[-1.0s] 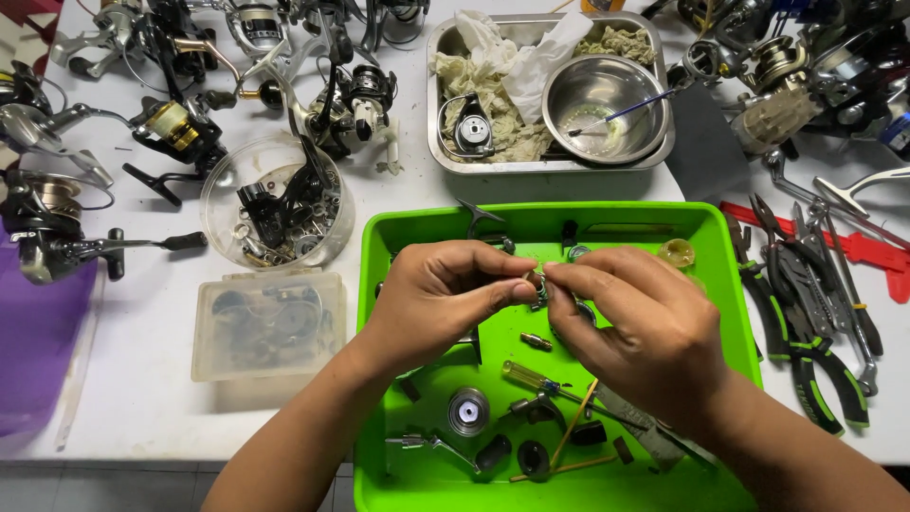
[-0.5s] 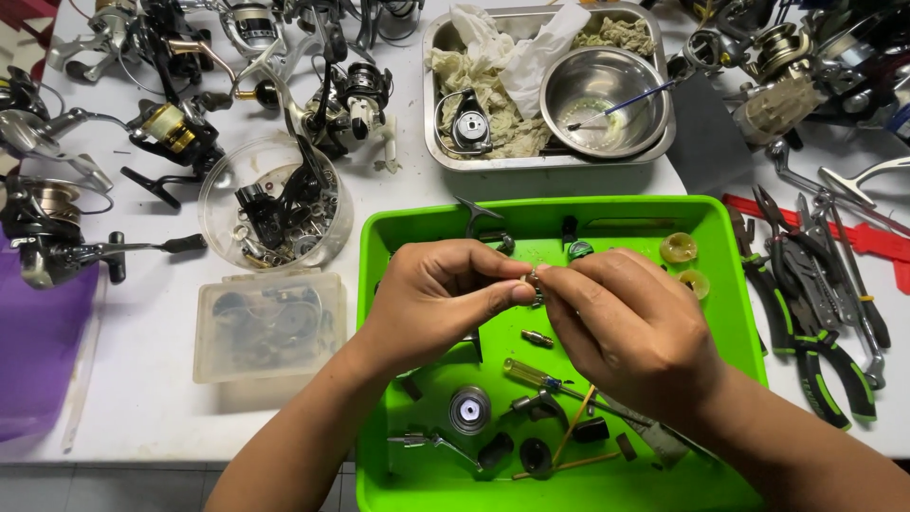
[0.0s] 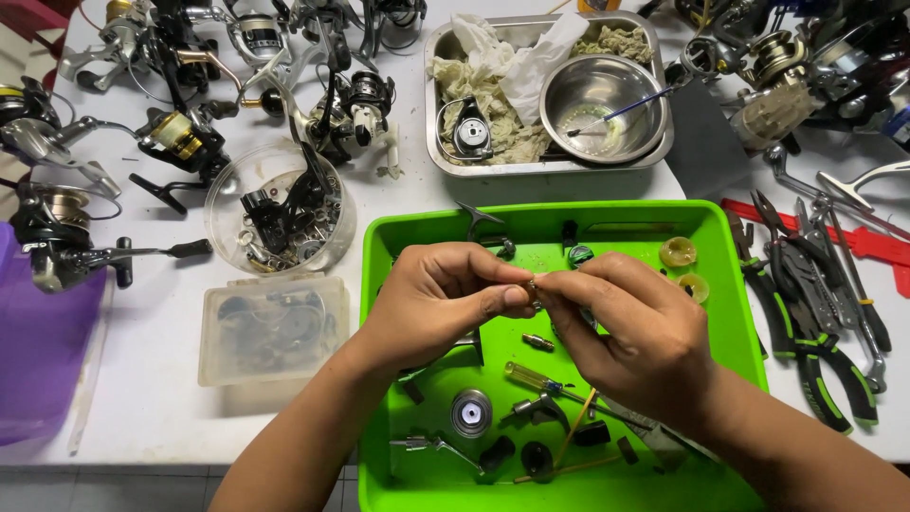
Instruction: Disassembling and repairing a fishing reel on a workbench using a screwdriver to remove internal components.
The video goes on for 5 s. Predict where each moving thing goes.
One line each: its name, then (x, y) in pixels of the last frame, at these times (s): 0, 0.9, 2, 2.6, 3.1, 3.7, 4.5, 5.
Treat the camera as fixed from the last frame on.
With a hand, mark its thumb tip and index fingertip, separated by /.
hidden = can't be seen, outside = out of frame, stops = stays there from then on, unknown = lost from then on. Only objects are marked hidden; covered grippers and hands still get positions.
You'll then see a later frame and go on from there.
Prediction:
small metal ball bearing: (530, 286) (531, 278) (519, 272) (519, 271) (515, 273) (511, 281) (516, 280) (489, 245)
thin metal pin: hidden (538, 277) (525, 271) (524, 270) (520, 271) (516, 277) (528, 275) (636, 320)
left hand: (520, 298)/(526, 282) (526, 291)/(527, 273) (521, 279)/(509, 284) (520, 280)/(510, 285) (518, 280)/(504, 293) (519, 288)/(503, 296) (521, 288)/(509, 292) (492, 254)/(488, 246)
right hand: (542, 289)/(542, 280) (545, 289)/(547, 276) (533, 282)/(536, 274) (532, 277)/(532, 272) (540, 281)/(528, 271) (546, 286)/(522, 273) (540, 272)/(541, 266) (631, 330)/(631, 318)

